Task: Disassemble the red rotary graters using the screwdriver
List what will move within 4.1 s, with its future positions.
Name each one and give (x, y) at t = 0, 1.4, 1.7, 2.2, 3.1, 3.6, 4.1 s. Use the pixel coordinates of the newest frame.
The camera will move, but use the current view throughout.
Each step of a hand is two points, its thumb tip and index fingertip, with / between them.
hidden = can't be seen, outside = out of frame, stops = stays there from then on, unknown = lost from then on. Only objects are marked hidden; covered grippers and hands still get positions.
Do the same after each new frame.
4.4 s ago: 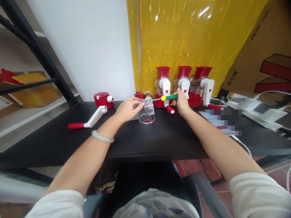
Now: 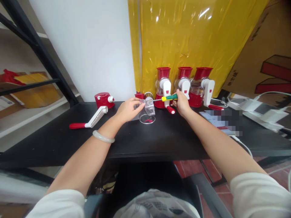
right hand: (176, 88)/(175, 95) (173, 92)/(175, 96) (174, 91)/(174, 96) (174, 93)/(174, 96) (175, 90)/(175, 96) (175, 94)/(175, 96) (173, 94)/(174, 96)

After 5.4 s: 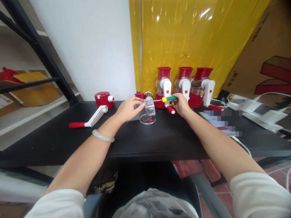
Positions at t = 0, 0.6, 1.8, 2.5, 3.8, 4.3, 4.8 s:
left hand: (145, 105)/(143, 106) (145, 105)/(144, 106) (145, 105)/(144, 106) (145, 105)/(143, 106) (145, 105)/(140, 112) (144, 102)/(143, 109) (147, 108)/(140, 111)

